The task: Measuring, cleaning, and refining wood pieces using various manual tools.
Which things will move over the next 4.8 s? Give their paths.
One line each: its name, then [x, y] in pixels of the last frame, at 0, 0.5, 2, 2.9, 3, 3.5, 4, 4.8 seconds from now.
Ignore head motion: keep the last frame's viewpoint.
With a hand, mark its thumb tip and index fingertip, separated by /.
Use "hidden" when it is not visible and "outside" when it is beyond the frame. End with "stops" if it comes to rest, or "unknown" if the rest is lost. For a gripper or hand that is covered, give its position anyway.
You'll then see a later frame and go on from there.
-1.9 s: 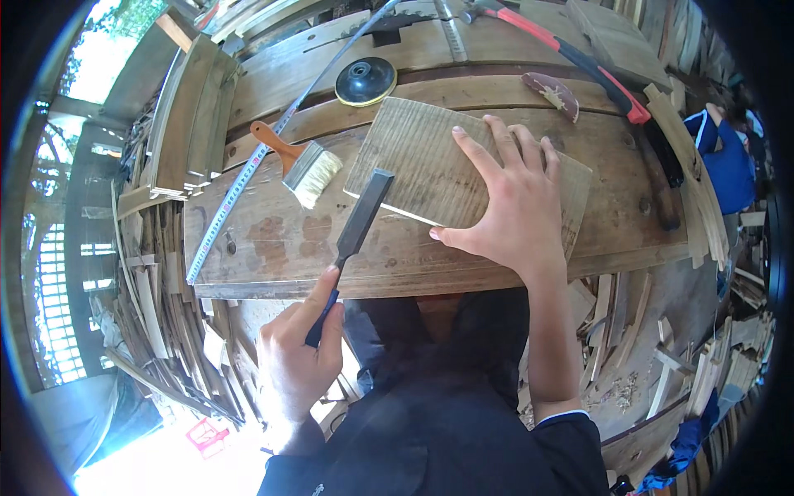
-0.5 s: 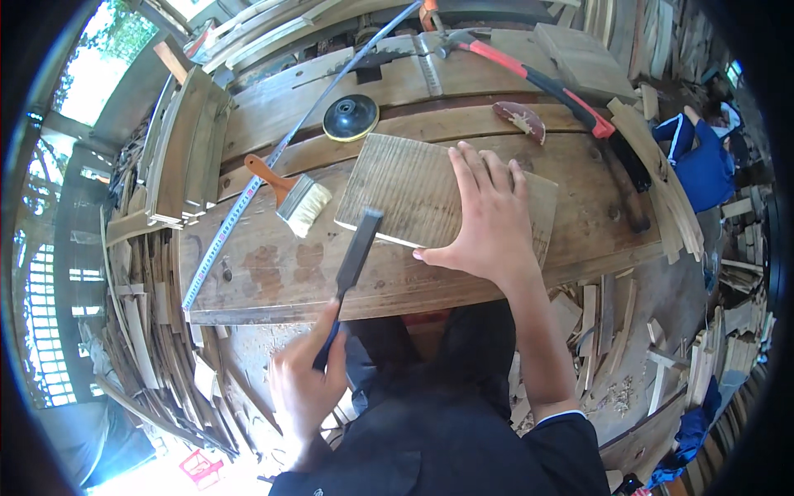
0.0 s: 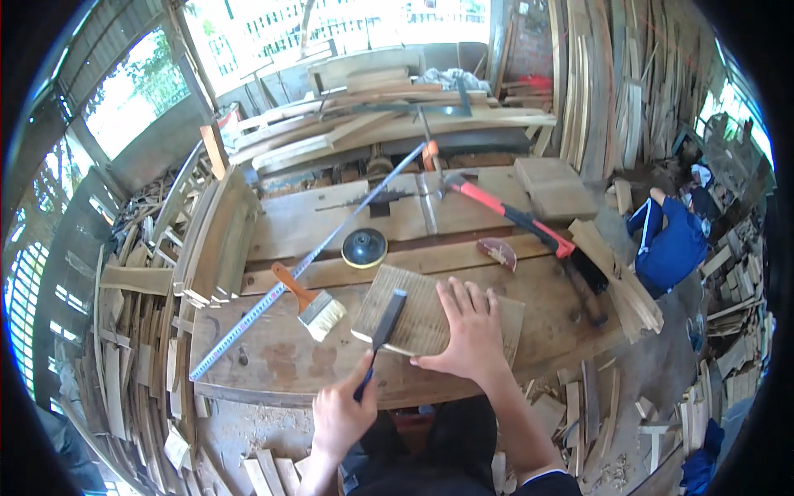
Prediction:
blue-handled chisel: [376, 347] [346, 374] [363, 386] [387, 365] [387, 365] [379, 365] stops
left hand: [374, 382]/[368, 355] [344, 411]/[333, 383] [352, 428]/[345, 405] [381, 402]/[372, 374] [381, 401]/[373, 374] [374, 403]/[364, 375] stops

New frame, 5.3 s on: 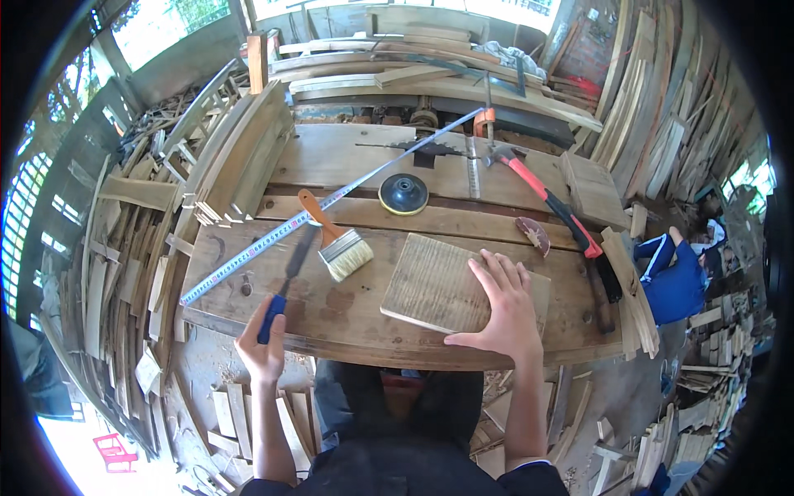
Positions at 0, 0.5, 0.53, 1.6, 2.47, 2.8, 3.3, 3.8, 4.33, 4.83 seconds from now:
blue-handled chisel: [287, 283] [281, 265] stops
round black sanding pad: [403, 193] [401, 193] [401, 196] [527, 292] [526, 296] [463, 319] [505, 308] [463, 321] [443, 330] [461, 315]
left hand: [278, 315]/[265, 297] [310, 303]/[295, 279] [333, 310]/[317, 282] [428, 351]/[424, 268] [429, 359]/[437, 282] [423, 366]/[435, 283] stops
right hand: [453, 329]/[478, 262] [396, 194]/[414, 179] [397, 197]/[415, 185] [526, 291]/[543, 291] [521, 295]/[538, 289] [458, 322]/[480, 306] [503, 310]/[519, 297] [461, 327]/[476, 306] [451, 329]/[467, 308] [467, 316]/[482, 296]

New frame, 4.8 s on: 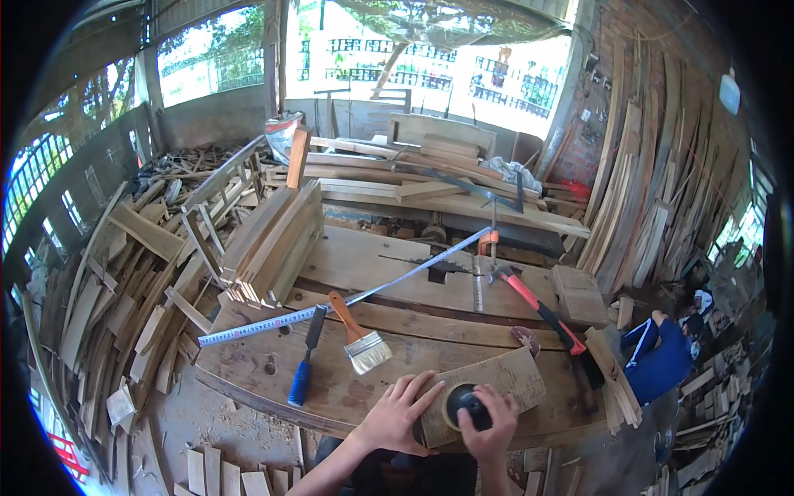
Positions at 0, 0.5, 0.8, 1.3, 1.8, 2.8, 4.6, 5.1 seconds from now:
round black sanding pad: [466, 407] [489, 387] [470, 391] [499, 385] [501, 373] [516, 379] [462, 410] [483, 389]
right hand: [471, 408]/[484, 391] [488, 390]/[493, 375] [477, 393]/[482, 376] [500, 391]/[508, 373] [497, 381]/[506, 364] [504, 388]/[522, 370] [466, 415]/[483, 394] [479, 397]/[496, 382]

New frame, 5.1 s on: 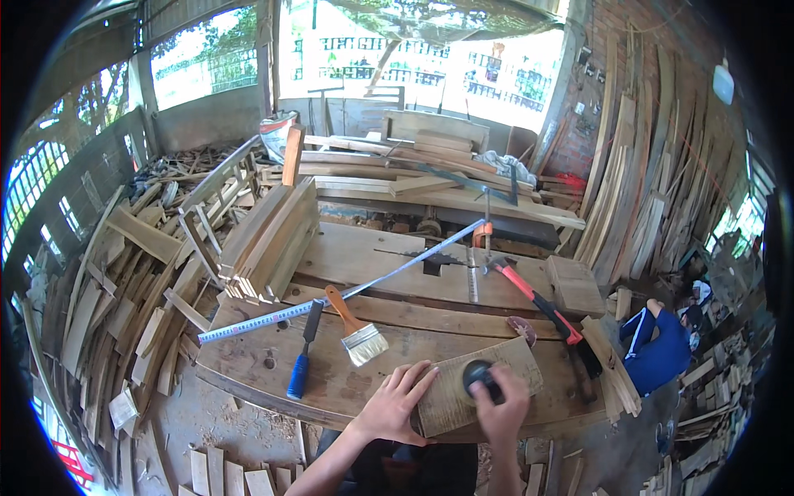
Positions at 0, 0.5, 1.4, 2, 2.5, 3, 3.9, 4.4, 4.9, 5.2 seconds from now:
round black sanding pad: [481, 379] [502, 367] [488, 358] [475, 353] [497, 365] [478, 352] [492, 383] [489, 385] [490, 356] [516, 380]
left hand: [433, 439]/[439, 368] [437, 439]/[446, 368] [433, 438]/[438, 365] [433, 439]/[436, 363] [436, 439]/[437, 364] [435, 437]/[433, 363] [436, 436]/[434, 362] [432, 435]/[434, 364] [427, 431]/[432, 370] [427, 434]/[459, 422]
right hand: [477, 387]/[494, 372] [500, 372]/[515, 357] [482, 363]/[499, 349] [464, 362]/[488, 338] [486, 363]/[489, 360] [459, 365]/[470, 342] [477, 397]/[480, 373] [478, 395]/[482, 376] [476, 361]/[485, 339] [493, 384]/[512, 364]

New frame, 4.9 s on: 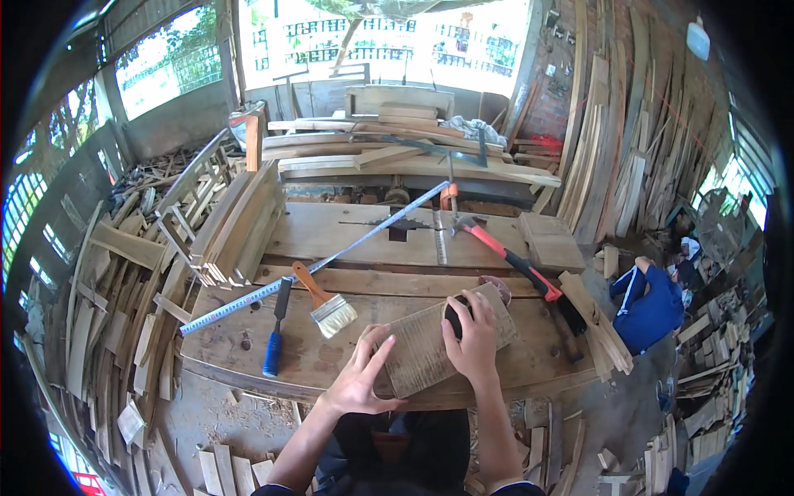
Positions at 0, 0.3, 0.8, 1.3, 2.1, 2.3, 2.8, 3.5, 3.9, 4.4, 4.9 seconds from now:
wide rectangular wooden board: [447, 340] [457, 342] [437, 345] [445, 341] [196, 409] [182, 387] [205, 386] [221, 348] [217, 340] stops
round black sanding pad: [459, 317] [489, 340] [477, 338] [507, 343] [508, 337] [509, 337] [508, 348] stops
long steel ruler: [313, 268] [313, 268] [313, 268] [313, 268] [313, 268] [313, 268] [313, 268] [335, 182] [428, 71] [418, 328] [446, 318]
left hand: [404, 400]/[396, 335] [404, 403]/[430, 388] [419, 420]/[400, 354] [459, 382]/[442, 313] [234, 464]/[163, 419] [206, 424]/[145, 382] [224, 420]/[175, 386] [239, 389]/[204, 348] [231, 375]/[200, 330] [230, 375]/[198, 329] [319, 393]/[315, 365]
right hand: [446, 324]/[452, 300] [466, 346]/[483, 324] [459, 338]/[473, 328] [497, 342]/[516, 327] [496, 338]/[515, 321] [498, 337]/[519, 320] [353, 299]/[347, 291] [428, 123]/[428, 121] [532, 119]/[525, 116] [429, 326]/[426, 293] [420, 339]/[429, 320]

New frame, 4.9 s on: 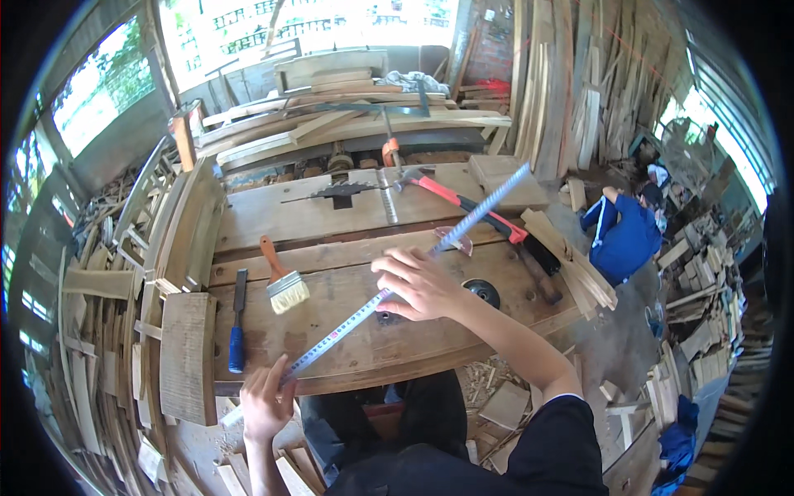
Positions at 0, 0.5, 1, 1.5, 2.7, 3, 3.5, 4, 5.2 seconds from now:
long steel ruler: [403, 280] [252, 200] [263, 224] [260, 253] stops
narrow wooden strip with a knot: [571, 257] [569, 257] [538, 261] [398, 310] [426, 323] [426, 323] [398, 326] stops
paintbrush with orange wooden handle: [282, 274] [282, 274] [282, 274] [282, 274] [357, 352] [378, 366] [384, 353] [381, 340] [386, 333]
left hand: [293, 385]/[281, 357] [226, 333]/[213, 311] [274, 344]/[255, 321] [321, 326]/[309, 314] [332, 363]/[347, 334] [374, 398]/[363, 343] [396, 381]/[385, 339] [387, 341]/[374, 329] [390, 322]/[382, 320]
right hand: [379, 307]/[384, 286] [576, 276]/[593, 260] [536, 324]/[552, 312] [429, 352]/[440, 326] [578, 477]/[545, 491] [540, 435]/[522, 436] [445, 396]/[421, 401] [444, 389]/[408, 416] [451, 383]/[430, 408]

